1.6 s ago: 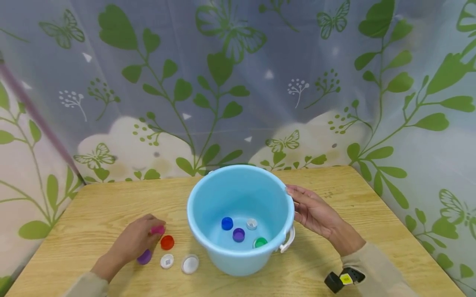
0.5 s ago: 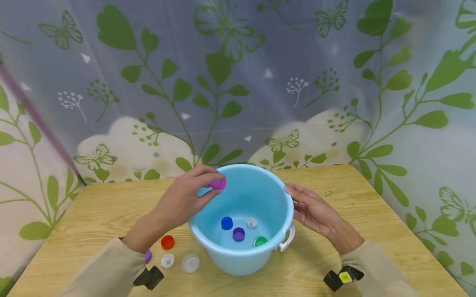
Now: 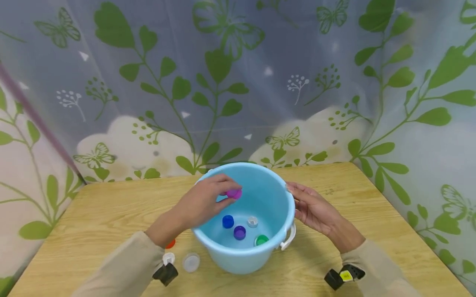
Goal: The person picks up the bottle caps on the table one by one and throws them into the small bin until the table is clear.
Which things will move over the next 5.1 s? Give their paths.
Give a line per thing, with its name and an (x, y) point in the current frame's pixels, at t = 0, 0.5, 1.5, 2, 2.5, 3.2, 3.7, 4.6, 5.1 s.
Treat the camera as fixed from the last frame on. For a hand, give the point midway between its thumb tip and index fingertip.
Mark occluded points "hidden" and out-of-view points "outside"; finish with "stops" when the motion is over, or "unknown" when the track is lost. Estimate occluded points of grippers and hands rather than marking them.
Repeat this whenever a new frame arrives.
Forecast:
pink bottle cap: (234, 193) (243, 219) stops
red bottle cap: (171, 243) (171, 243) (171, 243) (167, 240) (169, 241) (163, 212) (181, 172) (226, 192) (230, 218)
left hand: (240, 195) (239, 196) (176, 201) (179, 235) (179, 239) (174, 210) (191, 173) (233, 196) (228, 182)

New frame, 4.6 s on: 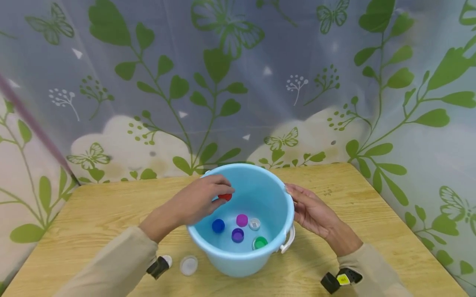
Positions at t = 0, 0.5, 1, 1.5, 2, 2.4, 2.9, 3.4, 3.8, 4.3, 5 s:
red bottle cap: (225, 196) (229, 223) stops
purple bottle cap: (141, 259) (141, 259) (141, 259) (141, 259) (140, 257) (141, 258) (141, 258) (149, 206) (193, 188) (222, 208) (217, 247)
left hand: (232, 198) (227, 184) (175, 185) (156, 234) (155, 253) (154, 253) (154, 253) (159, 205) (201, 186) (230, 207) (230, 214)

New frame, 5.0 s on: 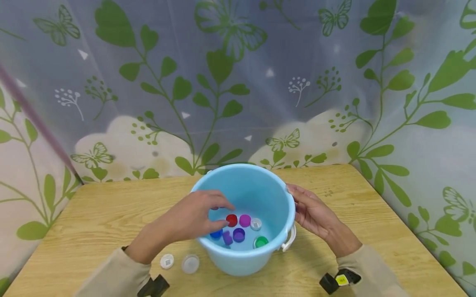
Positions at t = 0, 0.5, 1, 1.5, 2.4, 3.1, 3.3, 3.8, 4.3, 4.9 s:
small white bottle cap: (167, 262) (167, 262) (167, 262) (167, 262) (164, 252) (194, 204) (217, 212) (233, 222) (229, 231) (229, 231)
left hand: (232, 213) (197, 187) (180, 233) (181, 256) (177, 247) (203, 203) (224, 212) (240, 223) (234, 214) (180, 209)

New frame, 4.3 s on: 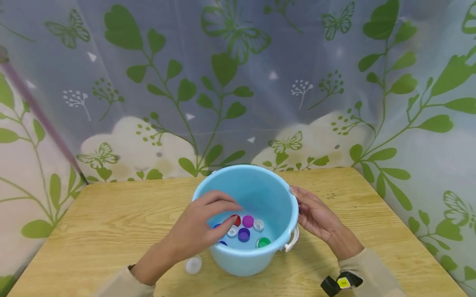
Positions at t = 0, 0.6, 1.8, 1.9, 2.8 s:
large white bottle cap: (193, 265) (193, 265) (192, 266) (189, 261) (224, 221)
left hand: (238, 213) (185, 209) (202, 259) (198, 253) (227, 221)

